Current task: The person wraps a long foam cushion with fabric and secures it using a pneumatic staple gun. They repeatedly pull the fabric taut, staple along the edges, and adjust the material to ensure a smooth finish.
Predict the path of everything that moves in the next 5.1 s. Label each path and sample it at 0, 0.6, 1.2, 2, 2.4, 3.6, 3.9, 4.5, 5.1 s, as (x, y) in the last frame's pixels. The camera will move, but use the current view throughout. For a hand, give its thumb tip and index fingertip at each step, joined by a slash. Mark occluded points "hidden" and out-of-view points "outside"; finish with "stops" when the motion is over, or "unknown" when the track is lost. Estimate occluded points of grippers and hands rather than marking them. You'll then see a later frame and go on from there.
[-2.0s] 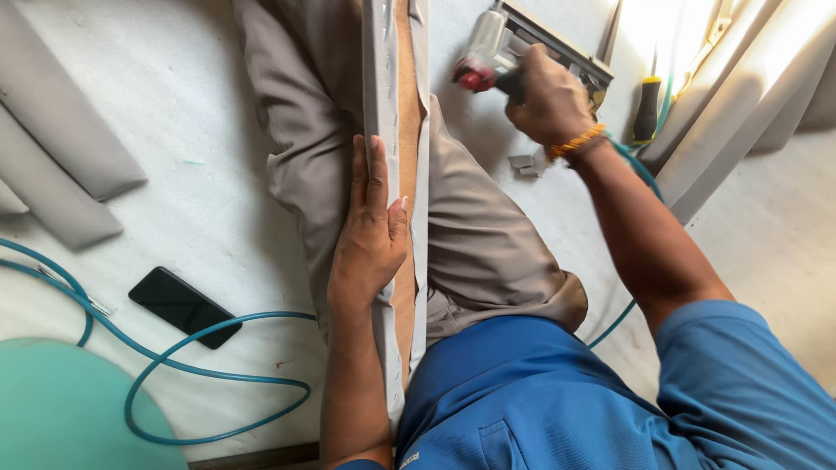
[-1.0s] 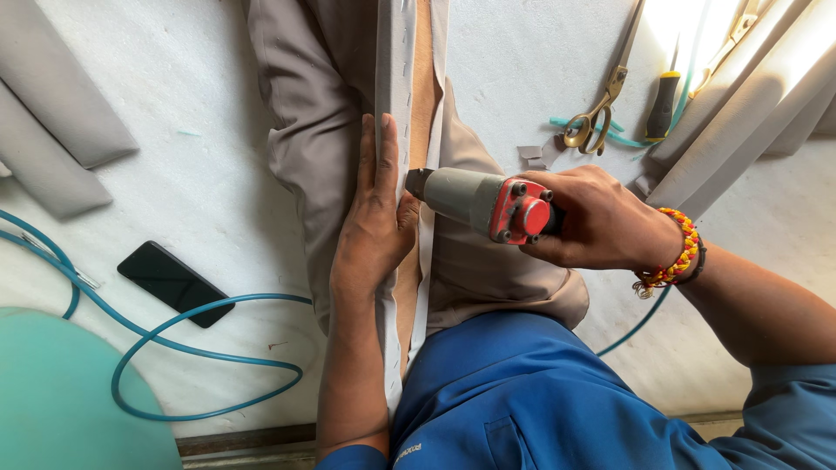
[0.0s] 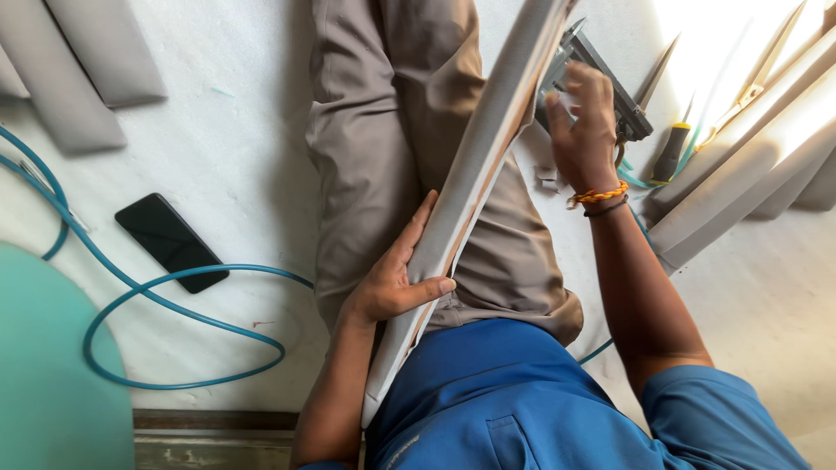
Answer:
long grey fabric-wrapped cushion: (468, 189) (489, 178) (467, 195) (468, 180) (475, 167) (479, 163) (486, 167) stops
grey and red pneumatic staple gun: (588, 85) (613, 115) (613, 115) (613, 115) (613, 115) (613, 115) (613, 115) (616, 125) (575, 228)
left hand: (448, 289)/(430, 198) (483, 282)/(452, 196) (484, 261)/(445, 177) (433, 220)/(433, 164) (456, 238)/(441, 175) (470, 236)/(487, 185) (465, 239)/(491, 190) (471, 241)/(496, 194) (467, 246)/(496, 202)
right hand: (549, 99)/(565, 71) (594, 38)/(531, 22) (529, 2)/outside (492, 5)/outside (473, 16)/(477, 26) unknown

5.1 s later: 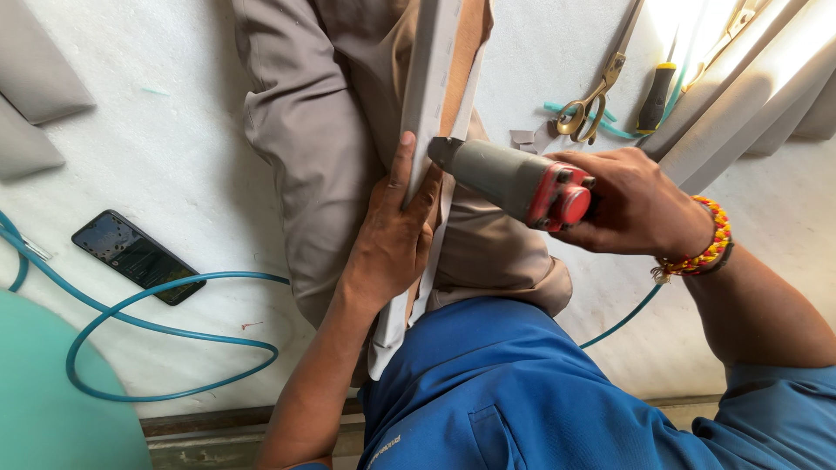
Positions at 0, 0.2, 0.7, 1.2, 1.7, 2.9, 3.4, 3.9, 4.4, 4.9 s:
long grey fabric-wrapped cushion: (435, 131) (434, 132) (436, 135) (435, 126) (436, 118) (467, 117) (421, 118) (333, 131) (332, 144) (335, 144)
grey and red pneumatic staple gun: (529, 187) (550, 184) (522, 213) (582, 168) (561, 21) (548, 31) stops
left hand: (423, 219)/(443, 167) (420, 221)/(445, 164) (423, 222)/(453, 177) (420, 207)/(363, 146) (428, 217)/(399, 164) (456, 254)/(407, 176) (450, 248)/(390, 165) (388, 275)/(348, 198) (379, 266)/(339, 190) (379, 275)/(344, 196)
right hand: (552, 230)/(539, 171) (568, 233)/(555, 171) (550, 247)/(534, 194) (582, 212)/(595, 171) (528, 77)/(546, 39) (468, 203)/(442, 181) (411, 23)/outside (279, 91)/(286, 2) (299, 101)/(305, 46) (392, 246)/(361, 179)

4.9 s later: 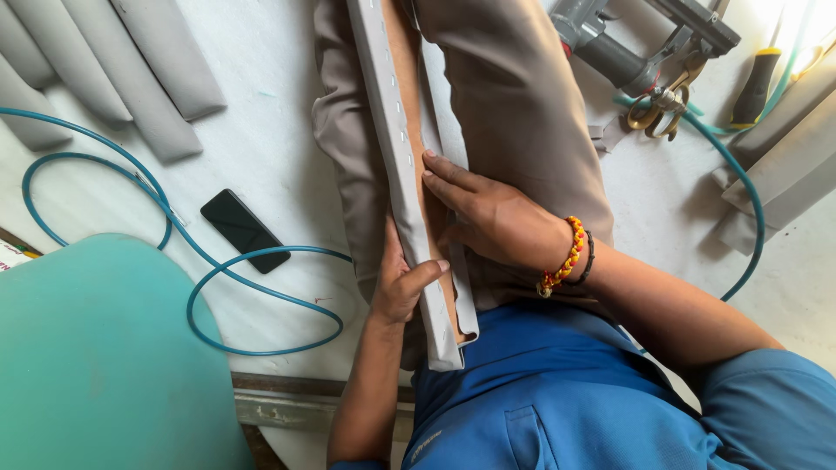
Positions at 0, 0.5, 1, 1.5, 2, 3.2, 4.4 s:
long grey fabric-wrapped cushion: (408, 144) (399, 150) (392, 160) (399, 160) (401, 148) (409, 157) (406, 150)
grey and red pneumatic staple gun: (634, 39) (634, 39) (634, 39) (634, 39) (634, 39) (522, 186) (472, 206)
left hand: (437, 268)/(410, 192) (383, 250)/(387, 192) (341, 231)/(371, 172) (395, 227)/(378, 177) (415, 227)/(384, 173) (423, 231)/(396, 175) (433, 226)/(398, 169)
right hand: (451, 241)/(429, 177) (441, 281)/(427, 199) (425, 307)/(417, 209) (430, 305)/(421, 213) (533, 198)/(526, 169) (543, 238)/(519, 202) (509, 254)/(501, 221)

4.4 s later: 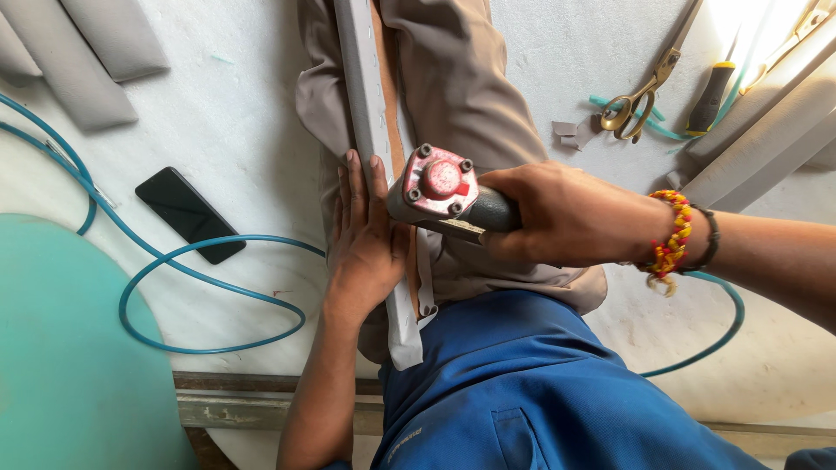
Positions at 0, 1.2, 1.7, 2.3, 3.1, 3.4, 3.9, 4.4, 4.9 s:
long grey fabric-wrapped cushion: (379, 137) (389, 162) stops
grey and red pneumatic staple gun: (451, 196) (593, 218) (519, 229) (481, 233) (489, 203) (493, 203) (488, 248) (478, 244) (621, 18)
left hand: (406, 219)/(369, 157) (426, 284)/(366, 213) (424, 280)/(406, 217) (422, 278)/(412, 227) (430, 302)/(371, 236) (427, 298)/(387, 239) (419, 293)/(408, 243) (418, 296)/(415, 247) (429, 329)/(370, 250)
right hand: (488, 247)/(479, 213) (620, 267)/(612, 241) (553, 285)/(543, 263) (508, 283)/(481, 250) (524, 256)/(523, 253) (528, 257)/(525, 246) (515, 303)/(519, 281) (521, 295)/(503, 263) (610, 70)/(651, 23)

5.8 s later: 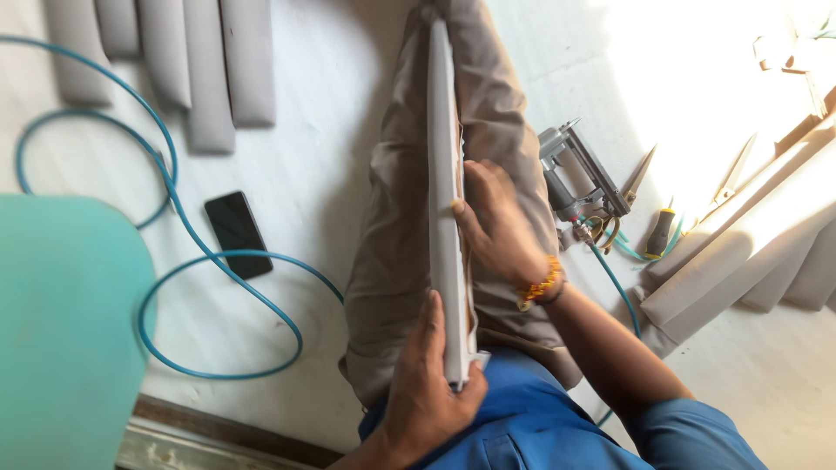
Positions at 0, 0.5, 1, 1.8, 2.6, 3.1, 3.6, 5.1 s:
long grey fabric-wrapped cushion: (447, 209) (541, 207) (474, 152) (466, 141) (477, 107) (467, 131) (441, 180) (431, 189)
left hand: (473, 364)/(429, 294) (571, 389)/(557, 288) (423, 204)/(415, 188) (393, 167)/(436, 181) (426, 151)/(460, 140) (408, 144)/(472, 157) (493, 130)/(450, 43) (486, 83)/outside
right hand: (468, 199)/(474, 164) (557, 166)/(497, 134) (523, 163)/(461, 193) (623, 33)/(563, 4) outside/(616, 18) outside outside (477, 11)/(443, 31)

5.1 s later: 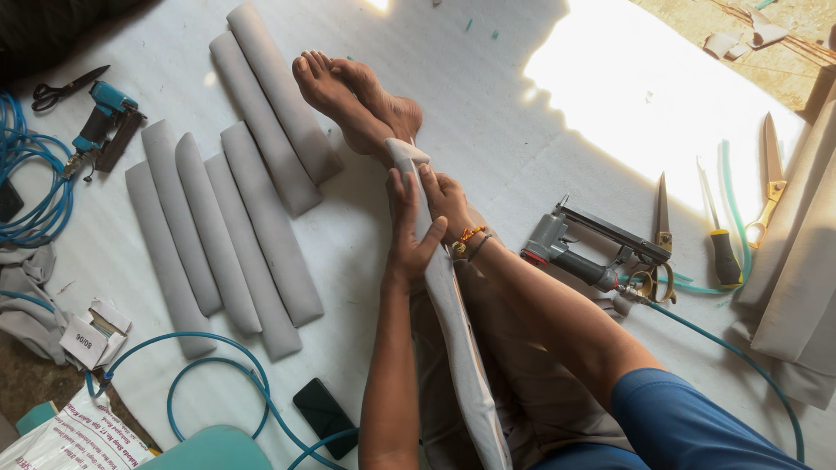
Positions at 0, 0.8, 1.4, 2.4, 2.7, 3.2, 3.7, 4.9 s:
long grey fabric-wrapped cushion: (451, 307) (445, 309) (428, 280) (447, 303) (452, 308) (452, 307) (452, 299) (463, 308)
grey and red pneumatic staple gun: (588, 249) (588, 249) (588, 249) (588, 249) (588, 249) (588, 249) (581, 235) (463, 177)
left hand: (443, 218)/(408, 174) (434, 217)/(414, 174) (469, 320)/(391, 256) (429, 204)/(389, 159) (425, 214)/(413, 179) (431, 225)/(420, 193) (429, 221)/(421, 188) (443, 227)/(436, 196)
right hand: (424, 167)/(414, 186) (420, 171)/(407, 187) (414, 152)/(391, 180) (414, 155)/(401, 180) (418, 173)/(421, 197) (435, 188)/(442, 208) (579, 279)/(594, 256) (501, 190)/(496, 175)

